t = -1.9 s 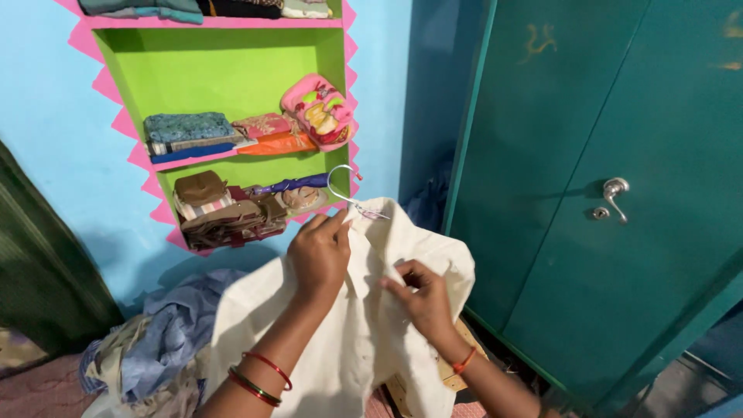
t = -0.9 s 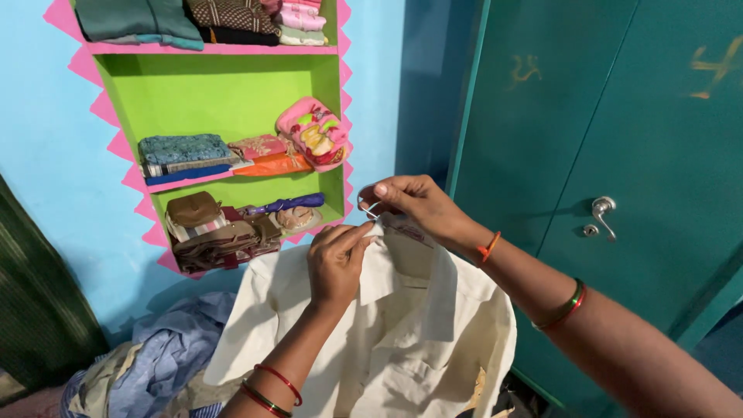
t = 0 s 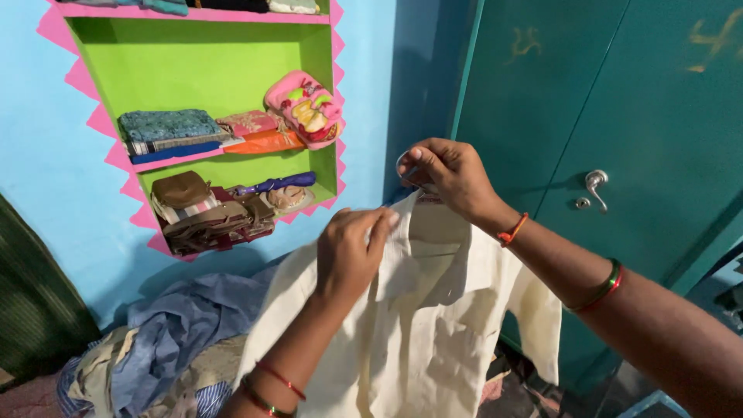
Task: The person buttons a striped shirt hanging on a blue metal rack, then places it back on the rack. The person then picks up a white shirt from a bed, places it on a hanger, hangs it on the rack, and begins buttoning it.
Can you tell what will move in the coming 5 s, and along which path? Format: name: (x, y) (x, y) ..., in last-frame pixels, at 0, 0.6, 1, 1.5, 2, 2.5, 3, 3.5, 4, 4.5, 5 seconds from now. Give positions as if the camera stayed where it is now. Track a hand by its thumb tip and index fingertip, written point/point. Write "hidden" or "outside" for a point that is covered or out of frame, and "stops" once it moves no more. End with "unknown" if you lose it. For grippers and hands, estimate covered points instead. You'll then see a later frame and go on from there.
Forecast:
white short-sleeved shirt: (406, 319) (384, 285) (350, 272) (357, 289) (401, 290) (420, 307) (490, 308) (689, 315) outside outside outside
wire hanger with red tip: (423, 192) (394, 181) (365, 156) (384, 167) (430, 140) (456, 162) (587, 171) outside outside outside outside
left hand: (397, 222)/(390, 211) (373, 190)/(372, 187) (349, 169)/(344, 167) (361, 175)/(358, 170) (402, 162)/(387, 155) (433, 200)/(428, 195) (544, 182)/(518, 187) outside/(730, 181) outside outside outside
right hand: (414, 147)/(404, 162) (401, 161)/(408, 146) (396, 199)/(404, 196) (397, 179)/(402, 154) (426, 117)/(428, 134) (438, 150)/(444, 148) (565, 160)/(573, 153) outside outside outside outside

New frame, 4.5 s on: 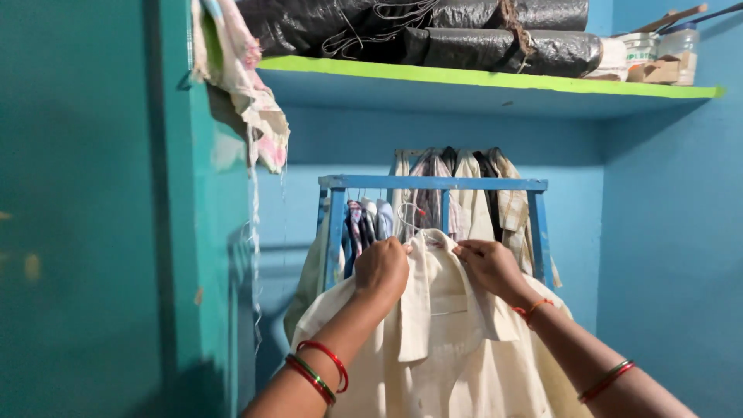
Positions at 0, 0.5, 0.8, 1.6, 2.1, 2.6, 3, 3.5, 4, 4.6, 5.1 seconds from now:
white short-sleeved shirt: (435, 354) (422, 304) (420, 299) (433, 317) (428, 318) (435, 340) (443, 356) (436, 356) (430, 327) (431, 317) (435, 313)
wire hanger with red tip: (427, 238) (414, 220) (405, 208) (411, 212) stops
left hand: (405, 246)/(397, 257) (396, 222)/(391, 229) (391, 214)/(383, 221) (423, 292)/(412, 278) (426, 330)/(410, 315) (421, 350)/(414, 344) (426, 352)/(423, 349) (448, 334)/(436, 325) (431, 281)/(422, 276) (425, 272)/(421, 276) (438, 264)/(434, 270)
right hand: (459, 252)/(460, 250) (433, 225)/(431, 226) (424, 214)/(421, 215) (443, 279)/(446, 265) (436, 306)/(440, 306) (446, 366)/(451, 350) (498, 368)/(499, 363) (469, 350)/(469, 348) (437, 271)/(433, 280) (443, 269)/(446, 277) (446, 270)/(450, 277)

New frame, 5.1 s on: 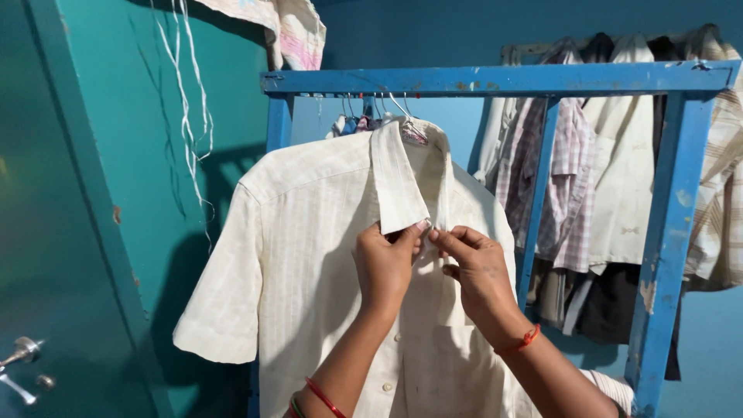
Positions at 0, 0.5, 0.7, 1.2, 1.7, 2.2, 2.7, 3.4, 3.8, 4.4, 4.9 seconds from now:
white short-sleeved shirt: (395, 296) (389, 302) (390, 301) (391, 306) (389, 305) (391, 305) (386, 312) (392, 309) (388, 312) (390, 314) (389, 290)
left hand: (420, 223)/(417, 230) (419, 230)/(418, 233) (419, 229)/(418, 233) (415, 222)/(418, 225) (412, 218)/(412, 209) (407, 211)/(407, 205) (407, 216)/(414, 207) (413, 215)/(417, 213) (413, 213)/(414, 213) (408, 212)/(413, 216) (388, 238)/(375, 220)
right hand: (437, 233)/(442, 246) (435, 237)/(431, 238) (434, 238)/(430, 238) (434, 226)/(435, 235) (427, 216)/(435, 218) (424, 210)/(424, 207) (409, 195)/(413, 198) (420, 224)/(425, 220) (417, 223)/(427, 222) (411, 229)/(420, 230) (437, 240)/(437, 239)

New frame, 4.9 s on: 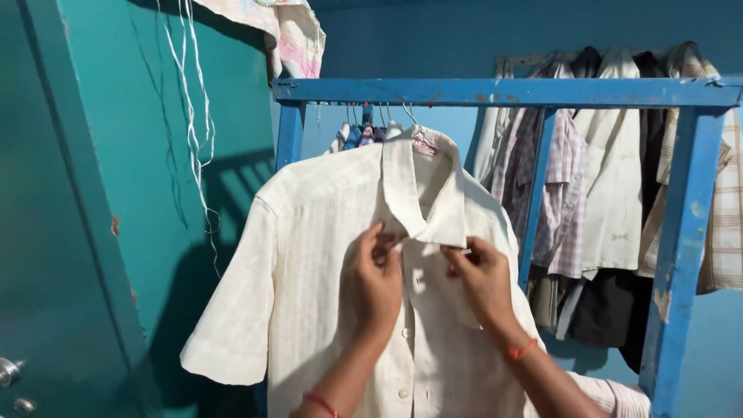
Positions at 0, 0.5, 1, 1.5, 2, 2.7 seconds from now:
white short-sleeved shirt: (401, 302) (399, 297) (397, 339) (389, 368) (379, 368) (383, 325)
left hand: (399, 249)/(386, 231) (400, 300)/(404, 280) (396, 309)/(394, 288) (395, 291)/(391, 286) (397, 291)/(393, 293) (398, 283)/(397, 280)
right hand: (448, 250)/(447, 250) (409, 297)/(432, 292) (408, 302)/(424, 291) (411, 305)/(413, 300) (414, 292)/(421, 290) (419, 282)/(420, 283)

